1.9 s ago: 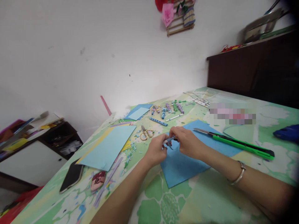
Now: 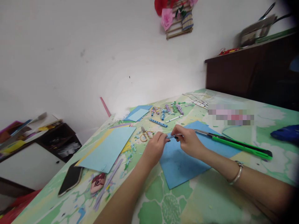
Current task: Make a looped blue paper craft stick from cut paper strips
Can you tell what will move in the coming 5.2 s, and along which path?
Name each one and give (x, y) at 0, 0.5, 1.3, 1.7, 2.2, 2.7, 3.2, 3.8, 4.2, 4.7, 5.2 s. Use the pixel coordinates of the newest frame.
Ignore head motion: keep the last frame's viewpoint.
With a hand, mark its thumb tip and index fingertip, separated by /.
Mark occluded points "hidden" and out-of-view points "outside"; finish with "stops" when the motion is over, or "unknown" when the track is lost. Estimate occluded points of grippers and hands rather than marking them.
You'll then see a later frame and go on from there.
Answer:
light blue paper strip: (170, 138) (170, 139) (174, 153) (171, 142) (163, 150) (163, 138) (163, 136) (167, 135) (168, 140) (167, 140) (167, 136)
white pen-like stick: (172, 137) (168, 140) (165, 140) (162, 138) (161, 140) (161, 138) (167, 138) (164, 136) (167, 138) (166, 138) (169, 136)
left hand: (169, 140)/(169, 138) (168, 141)/(167, 143) (171, 156)/(174, 142) (171, 143)/(172, 139) (167, 139)/(171, 141) (167, 141)/(166, 135) (165, 136)/(163, 139) (166, 135)/(163, 136) (168, 137)/(169, 142) (164, 145)/(168, 146) (167, 136)/(169, 143)
right hand: (180, 138)/(173, 137) (184, 139)/(175, 140) (186, 133)/(176, 136) (183, 135)/(176, 136) (180, 138)/(174, 139) (180, 139)/(175, 141) (182, 139)/(175, 140) (183, 136)/(175, 138) (184, 135)/(175, 138) (183, 132)/(175, 136) (183, 132)/(175, 135)

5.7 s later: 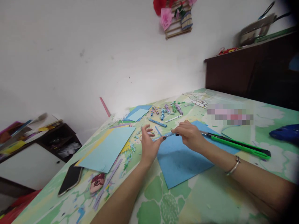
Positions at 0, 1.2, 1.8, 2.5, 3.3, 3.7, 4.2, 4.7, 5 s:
light blue paper strip: (165, 135) (168, 137) (169, 139) (168, 138) (170, 141) (173, 143) (170, 140) (166, 141) (166, 143)
white pen-like stick: (164, 136) (166, 140) (167, 141) (167, 138) (168, 141) (172, 143) (168, 141) (163, 144) (165, 143)
left hand: (164, 136)/(151, 126) (167, 137)/(164, 145) (175, 148)/(166, 147) (167, 139)/(162, 143) (166, 142)/(164, 143) (168, 148)/(170, 150) (164, 145)/(165, 143) (161, 147)/(161, 146) (161, 148)/(162, 146)
right hand: (181, 132)/(174, 135) (182, 133)/(173, 136) (182, 131)/(174, 135) (177, 137)/(176, 138) unknown

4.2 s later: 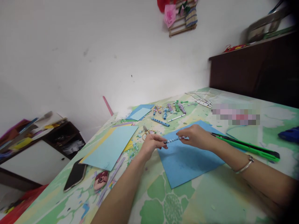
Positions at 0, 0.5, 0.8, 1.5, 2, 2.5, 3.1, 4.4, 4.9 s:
light blue paper strip: (173, 140) (169, 141) (169, 142) (172, 143) (170, 144) (171, 143) (173, 146) (170, 134) (170, 137)
white pen-like stick: (171, 141) (166, 143) (168, 143) (169, 144) (166, 145) (168, 143) (172, 147) (166, 134) (168, 138)
left hand: (167, 145)/(168, 143) (164, 146)/(164, 145) (163, 148)/(165, 146) (166, 146)/(168, 144) (168, 146)/(168, 145) (168, 141)/(168, 141) (168, 145)/(171, 150) (160, 135)/(161, 130) (166, 138)/(165, 138)
right hand: (183, 139)/(181, 141) (178, 137)/(176, 138) (178, 141)/(175, 140) (179, 142)/(178, 145) (176, 145)/(173, 146) (177, 143)/(173, 141) (180, 144)/(179, 149) (182, 136)/(176, 139) (179, 137)/(173, 142)

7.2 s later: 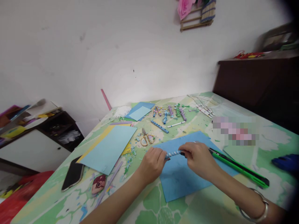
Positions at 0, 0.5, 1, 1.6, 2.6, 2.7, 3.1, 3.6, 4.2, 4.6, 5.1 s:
light blue paper strip: (173, 154) (172, 151) (172, 157) (172, 152) (175, 152) (174, 152) (174, 151) (174, 152) (173, 152) (174, 152) (167, 157)
left hand: (169, 159)/(167, 156) (167, 152)/(167, 161) (167, 150)/(168, 156) (165, 155)/(167, 153) (164, 156)/(169, 154) (165, 156)/(169, 153) (167, 155)/(169, 152) (166, 154)/(167, 156) (169, 156)/(170, 152) (169, 155)/(168, 154) (162, 144)/(158, 145)

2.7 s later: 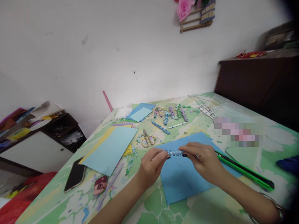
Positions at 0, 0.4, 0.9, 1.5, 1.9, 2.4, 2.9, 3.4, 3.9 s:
light blue paper strip: (175, 153) (175, 153) (174, 153) (174, 153) (174, 153) (168, 158) (171, 152) stops
white pen-like stick: (172, 154) (172, 153) (172, 154) (172, 153) (172, 153) (167, 159) (168, 149) (167, 150) (166, 151)
left hand: (165, 158)/(170, 155) (168, 156)/(169, 153) (167, 155)/(167, 158) (170, 157)/(171, 153) (170, 157)/(169, 156) (162, 145)/(159, 147) (173, 156)/(170, 153) (171, 154)/(172, 148) (168, 150)/(170, 149)

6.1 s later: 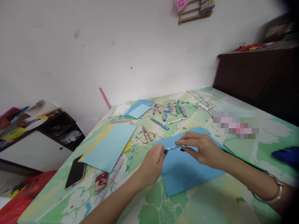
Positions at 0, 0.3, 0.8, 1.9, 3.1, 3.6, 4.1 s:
light blue paper strip: (172, 147) (176, 149) (177, 154) hidden (168, 154) (170, 151) (172, 147)
white pen-like stick: (171, 149) (173, 150) (173, 161) hidden (147, 143) (145, 145) (145, 145)
left hand: (167, 150)/(164, 158) (170, 151)/(166, 160) (176, 151)/(169, 171) unknown
right hand: (184, 146)/(176, 146) (187, 143)/(179, 146) (183, 145)/(182, 149) (179, 129)/(173, 119) (184, 142)/(180, 144) unknown

